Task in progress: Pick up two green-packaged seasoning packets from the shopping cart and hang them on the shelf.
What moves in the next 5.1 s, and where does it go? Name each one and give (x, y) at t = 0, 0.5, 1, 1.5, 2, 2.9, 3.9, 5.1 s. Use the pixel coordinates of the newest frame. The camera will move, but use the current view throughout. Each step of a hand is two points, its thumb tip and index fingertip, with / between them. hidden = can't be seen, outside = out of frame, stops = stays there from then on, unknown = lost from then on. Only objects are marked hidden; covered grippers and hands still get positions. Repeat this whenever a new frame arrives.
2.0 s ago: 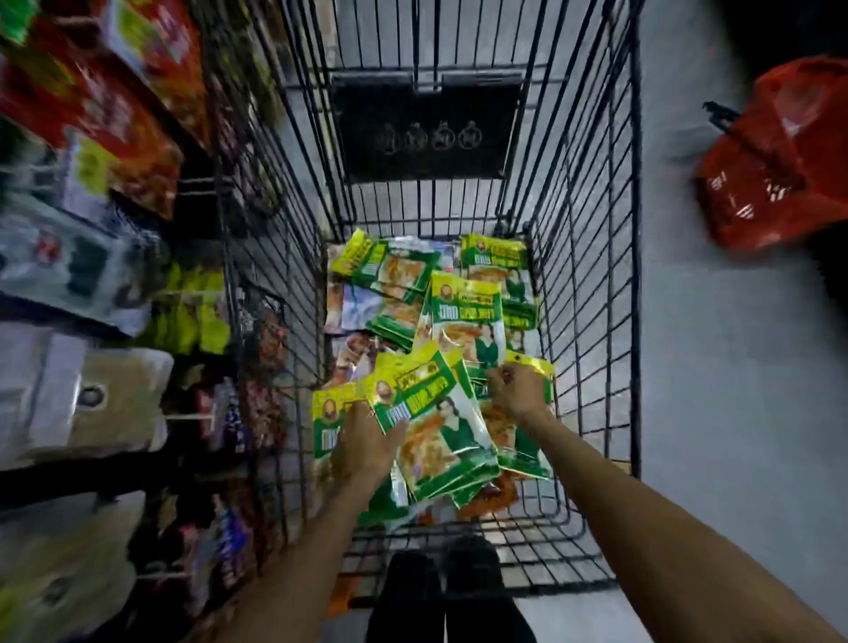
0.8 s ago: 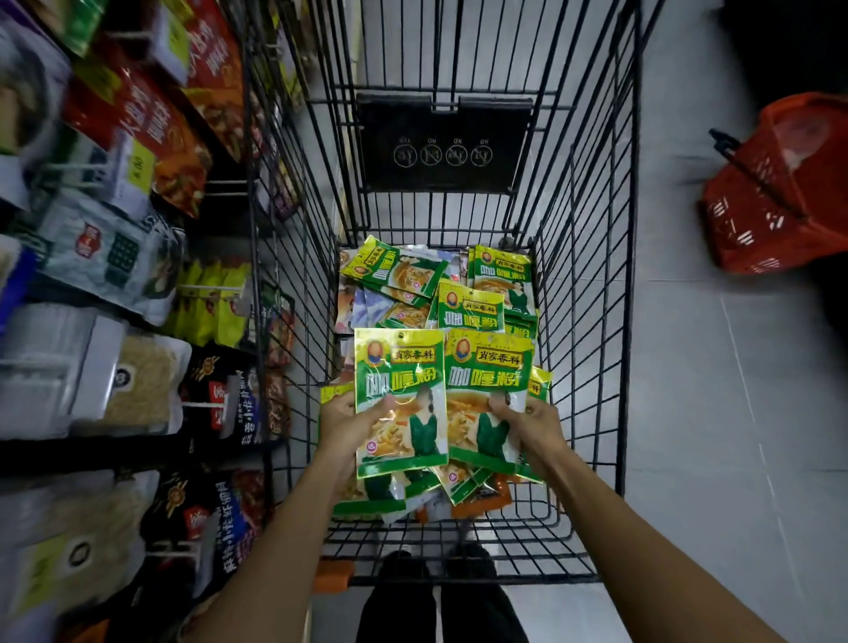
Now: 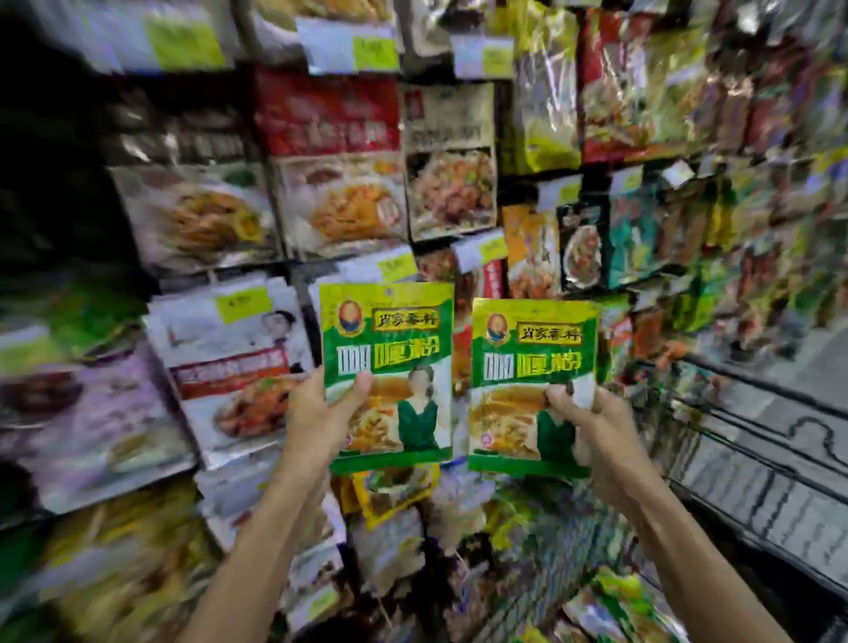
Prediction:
green curry powder packet: (533, 387) (170, 316) (46, 181) (49, 189) (73, 186) hidden hidden hidden
green curry powder packet: (387, 375) outside outside outside outside outside outside (18, 181)
left hand: (370, 365)/(367, 355) outside outside outside outside outside outside (333, 368)/(349, 383)
right hand: (545, 385)/(546, 408) (177, 310)/(175, 318) (50, 165)/(58, 184) (47, 173)/(68, 192) (72, 185)/(112, 184) (42, 167)/(50, 184) (54, 178)/(63, 195) (416, 370)/(398, 386)

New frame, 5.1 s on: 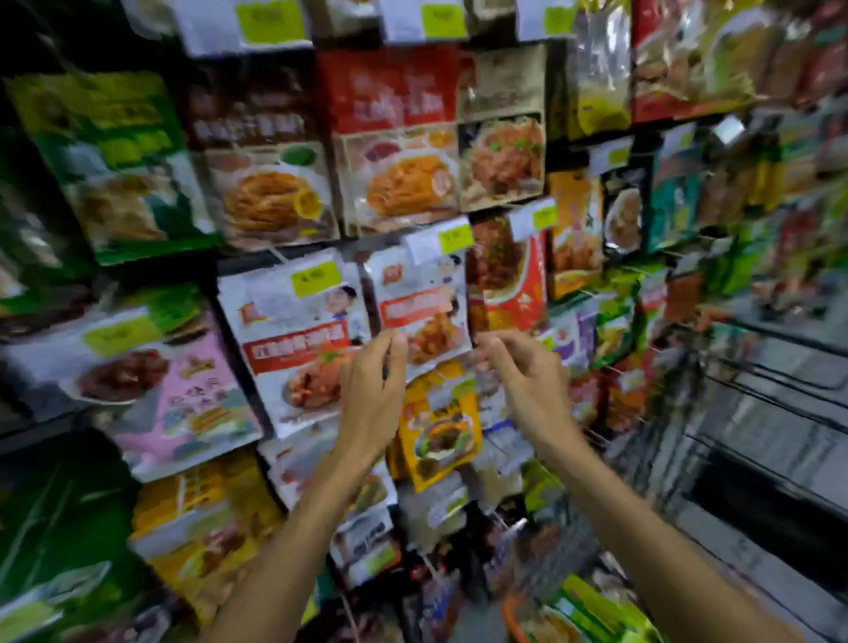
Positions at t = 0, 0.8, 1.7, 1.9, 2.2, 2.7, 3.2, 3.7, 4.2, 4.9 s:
green curry powder packet: hidden outside outside outside outside (703, 540) (532, 305) (228, 186) (100, 161) (126, 171)
green curry powder packet: hidden (585, 625) outside outside (615, 640) (591, 473) (399, 290) outside outside outside
left hand: (403, 334)/(415, 349) (587, 617)/(585, 620) outside/(572, 603) outside/(584, 634) (612, 633)/(603, 619) (584, 465)/(569, 461) (386, 288)/(376, 291) outside outside outside
right hand: (486, 333)/(469, 349) outside outside outside outside (701, 545)/(709, 560) (543, 316)/(533, 318) (214, 182)/(238, 187) (99, 133)/(117, 173) (116, 159)/(144, 179)

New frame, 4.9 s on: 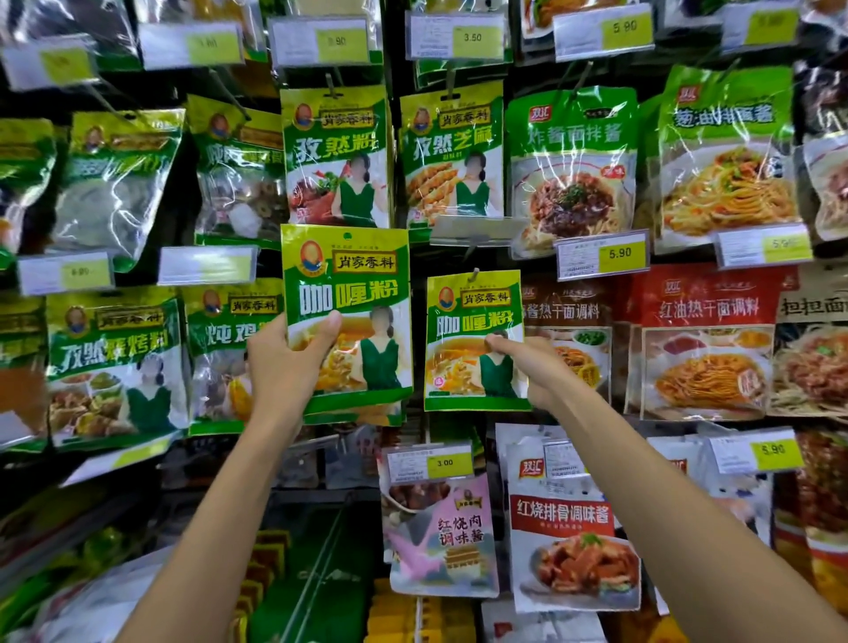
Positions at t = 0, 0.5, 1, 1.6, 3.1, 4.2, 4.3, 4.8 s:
green curry powder packet: (347, 318) (355, 322) (450, 340) (478, 342) (462, 338) stops
left hand: (341, 307)/(326, 332) (349, 314)/(340, 318) (430, 325)/(417, 339) (352, 263)/(336, 236) (371, 286)/(362, 255) outside outside outside
right hand: (482, 336)/(487, 348) (502, 332)/(513, 346) (469, 325)/(473, 343) (494, 324)/(503, 345) (534, 335)/(536, 332) unknown

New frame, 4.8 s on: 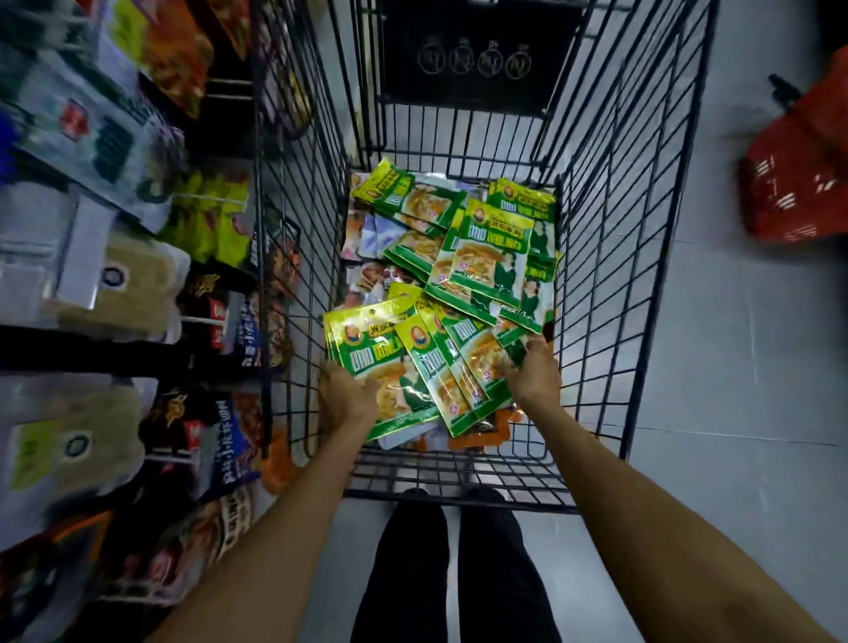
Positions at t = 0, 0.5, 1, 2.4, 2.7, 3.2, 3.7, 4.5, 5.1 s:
left hand: (372, 377)/(337, 371) (379, 378)/(356, 383) (390, 371)/(378, 365) unknown
right hand: (497, 359)/(519, 346) (481, 370)/(508, 357) (471, 365)/(487, 372) unknown

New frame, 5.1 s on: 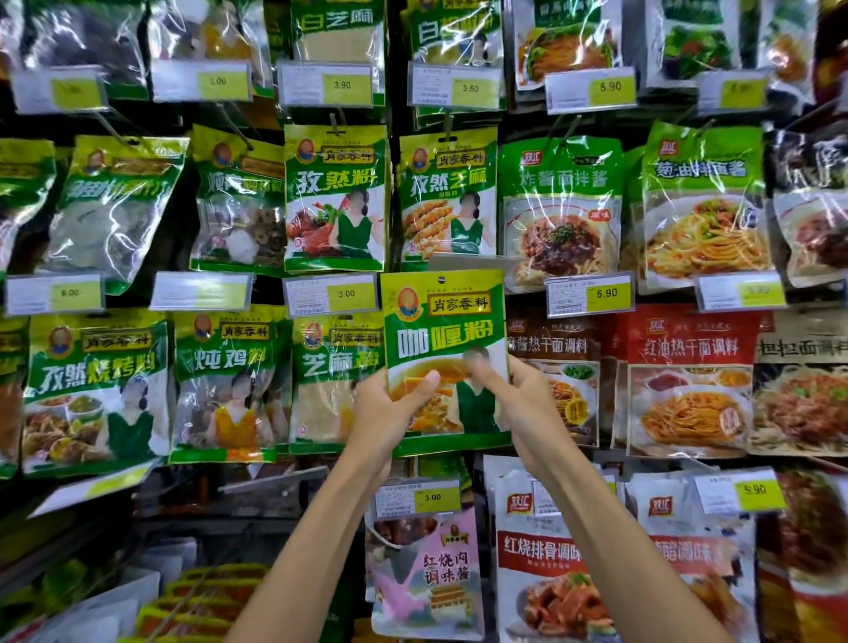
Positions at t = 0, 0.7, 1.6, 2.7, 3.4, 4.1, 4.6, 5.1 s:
green curry powder packet: (445, 361) (471, 381) (468, 375) (490, 388) stops
left hand: (442, 374)/(432, 373) (359, 298)/(351, 270) (355, 295)/(348, 269) (641, 536)/(650, 550) outside outside outside outside
right hand: (467, 354)/(459, 366) (493, 375)/(485, 381) (487, 370)/(480, 380) (801, 595)/(778, 618) unknown

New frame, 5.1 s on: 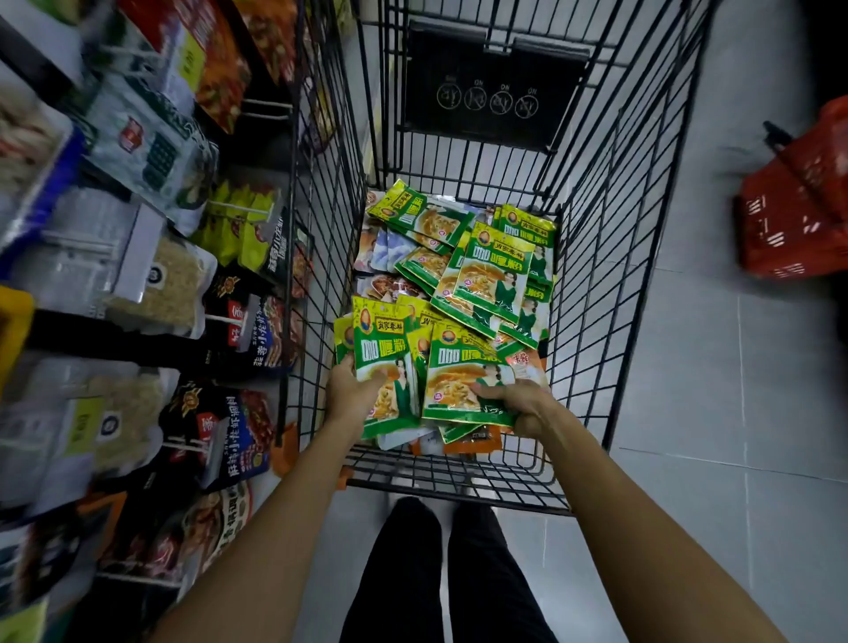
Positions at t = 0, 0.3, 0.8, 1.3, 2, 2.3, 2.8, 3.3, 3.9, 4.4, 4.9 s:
green curry powder packet: (466, 375) (485, 339) hidden hidden hidden hidden hidden hidden hidden hidden hidden
green curry powder packet: (384, 367) (353, 341) hidden hidden hidden hidden hidden hidden hidden hidden hidden
left hand: (383, 369)/(373, 357) (348, 345)/(342, 337) unknown
right hand: (467, 394)/(473, 391) (483, 365)/(491, 361) unknown

